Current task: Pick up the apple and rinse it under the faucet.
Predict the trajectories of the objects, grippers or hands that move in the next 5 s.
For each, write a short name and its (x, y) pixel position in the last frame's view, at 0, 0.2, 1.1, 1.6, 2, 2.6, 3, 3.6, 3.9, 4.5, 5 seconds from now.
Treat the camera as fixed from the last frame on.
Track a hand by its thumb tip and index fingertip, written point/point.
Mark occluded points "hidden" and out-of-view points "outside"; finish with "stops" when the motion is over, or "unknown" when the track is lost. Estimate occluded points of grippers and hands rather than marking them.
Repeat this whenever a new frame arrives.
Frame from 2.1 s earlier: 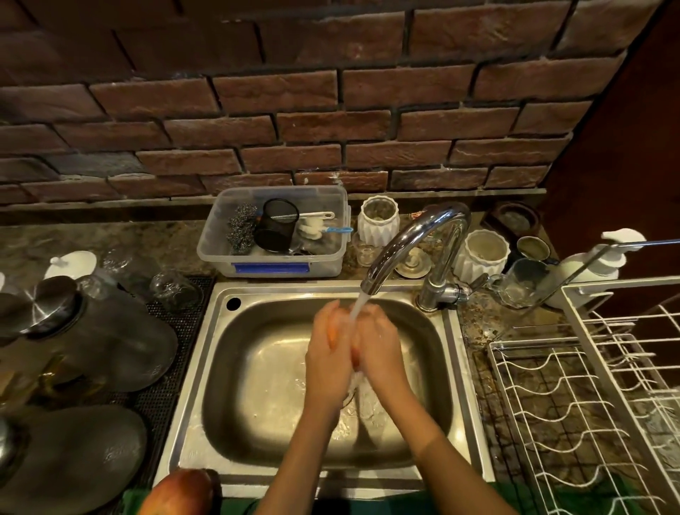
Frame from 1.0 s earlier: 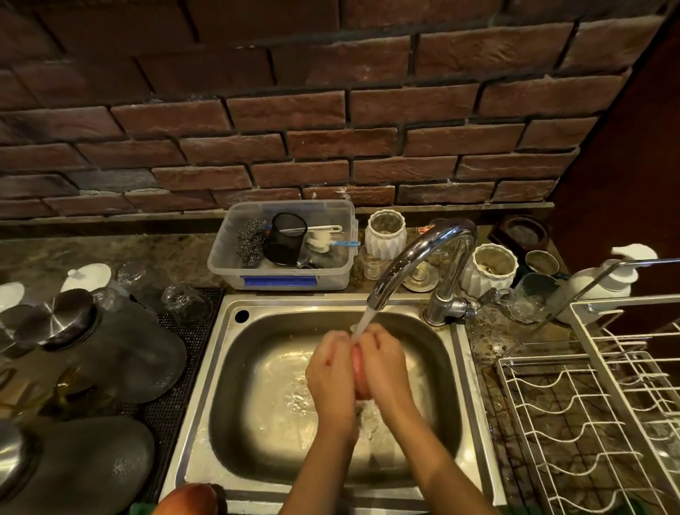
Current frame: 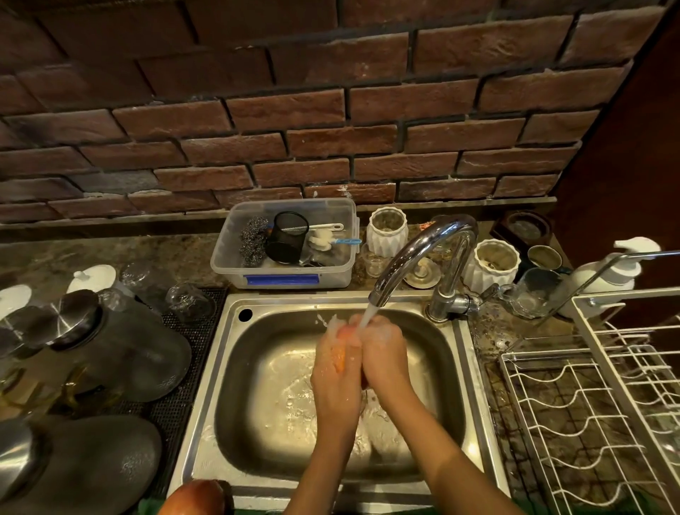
red-yellow apple: (348, 348) (350, 352) (358, 366) (353, 361) (349, 364) (316, 447) outside outside outside stops
red-yellow apple: (194, 501) (194, 501) (194, 501) (194, 501) (194, 501) (194, 501) (194, 501) (194, 501) (200, 497) (267, 426) (356, 364)
left hand: (355, 334)/(347, 316) (341, 330)/(347, 323) (339, 345)/(343, 337) (334, 345)/(341, 342) (330, 354)/(341, 351) (292, 455)/(313, 453) outside outside outside/(176, 498) (272, 434)/(245, 412) (341, 344)/(348, 347)
right hand: (347, 321)/(344, 329) (338, 332)/(325, 328) (361, 330)/(348, 333) (419, 431)/(417, 392) (453, 490)/(457, 449) (460, 483)/(460, 442) (459, 482)/(460, 441) (460, 480)/(462, 439) (458, 480)/(460, 439) (454, 479)/(457, 438) (347, 344)/(341, 332)

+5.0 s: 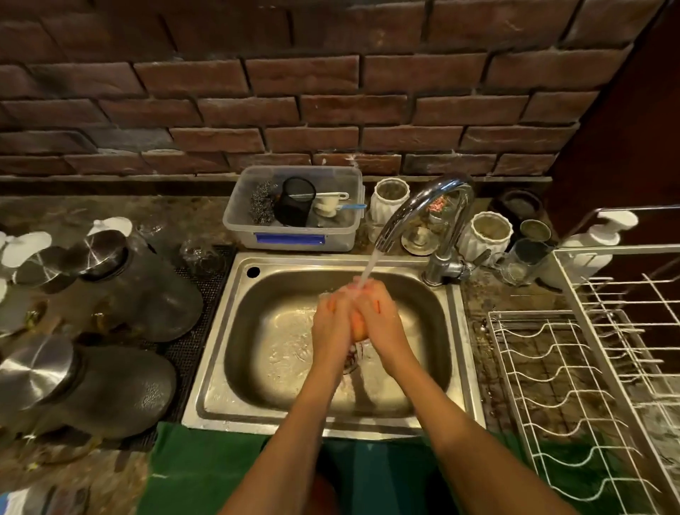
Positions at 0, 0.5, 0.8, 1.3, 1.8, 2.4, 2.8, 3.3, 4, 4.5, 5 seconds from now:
red-yellow apple: (356, 315) (351, 310) (354, 308) (358, 306) (350, 297) (353, 315) (360, 315) (356, 303) (352, 300) stops
left hand: (346, 289)/(352, 295) (338, 282)/(346, 282) (345, 283)/(348, 270) (349, 266)/(361, 277) (335, 278)/(348, 286) (342, 279)/(354, 290) (348, 283)/(361, 282) (356, 277)/(351, 270) (339, 265)/(342, 272) (356, 275)/(339, 262) (345, 274)/(347, 281)
right hand: (351, 289)/(347, 279) (350, 275)/(342, 278) (355, 283)/(349, 285) (357, 274)/(352, 278) (361, 274)/(357, 271) (355, 282)/(355, 275) (357, 287)/(346, 287) (360, 276)/(348, 281) (348, 267)/(344, 277) (364, 269)/(360, 272) (350, 321)/(367, 275)

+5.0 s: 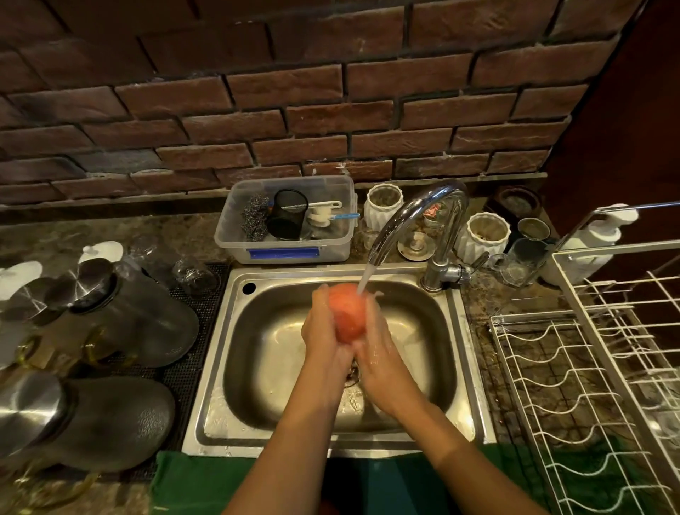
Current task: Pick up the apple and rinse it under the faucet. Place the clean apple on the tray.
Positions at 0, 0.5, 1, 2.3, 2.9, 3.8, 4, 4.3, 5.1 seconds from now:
red-yellow apple: (346, 311) (350, 323) (350, 336) outside outside outside stops
left hand: (340, 289)/(343, 295) (336, 297)/(346, 304) (334, 310)/(342, 322) outside/(417, 496) outside/(423, 502) (312, 433)/(303, 430) (311, 433)/(303, 437) stops
right hand: (348, 338)/(362, 289) (450, 402)/(465, 365) (456, 409)/(464, 372) (458, 411)/(464, 376) (457, 410)/(463, 376) (459, 409)/(462, 376) (458, 411)/(462, 378) (456, 360)/(462, 339) (487, 259)/(465, 266)

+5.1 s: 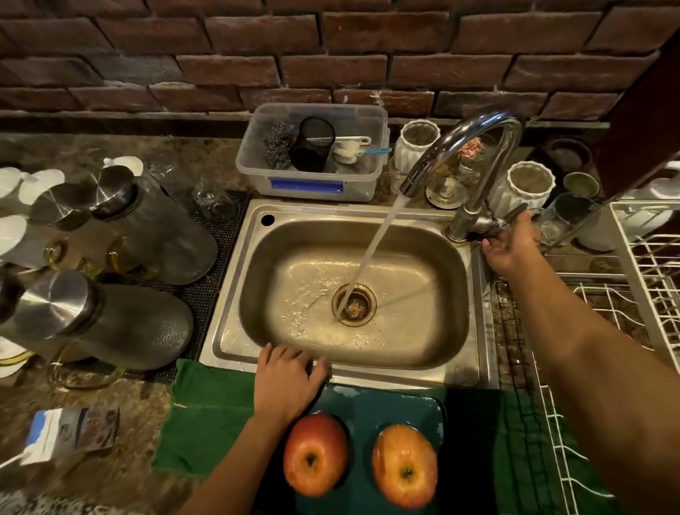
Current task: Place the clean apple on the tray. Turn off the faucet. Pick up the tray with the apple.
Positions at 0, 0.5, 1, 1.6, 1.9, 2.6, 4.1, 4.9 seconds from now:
red-yellow apple: (316, 454) (316, 454) (316, 454) (316, 454) (315, 454) (314, 452) (272, 189) outside
red-yellow apple: (405, 465) (405, 465) (405, 465) (405, 465) (402, 468) (406, 458) (640, 175) outside
dark green tray: (363, 458) (363, 458) (363, 458) (363, 458) (353, 466) (354, 465) (415, 266) outside
left hand: (321, 359)/(310, 363) (322, 359)/(311, 365) (310, 355)/(301, 336) (293, 406)/(266, 390) (301, 435)/(269, 405) (308, 443)/(278, 408) (207, 51)/(186, 129) outside/(597, 169)
right hand: (524, 211)/(497, 218) (518, 204)/(506, 216) (494, 239)/(483, 242) (449, 392)/(462, 373) (415, 447)/(453, 417) (411, 454)/(448, 429) outside outside

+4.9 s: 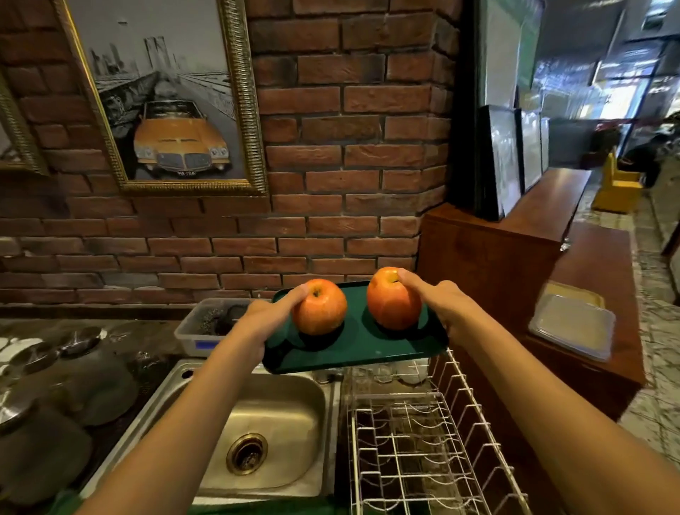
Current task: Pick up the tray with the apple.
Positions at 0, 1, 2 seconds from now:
red-yellow apple: (319, 307) (383, 333) (381, 341)
red-yellow apple: (394, 298) (452, 331) (447, 340)
dark green tray: (355, 328) (413, 353) (412, 361)
left hand: (308, 282)/(283, 307) (374, 310)/(338, 328) (371, 319)/(343, 341)
right hand: (399, 270)/(423, 288) (455, 306)/(474, 326) (452, 316)/(465, 338)

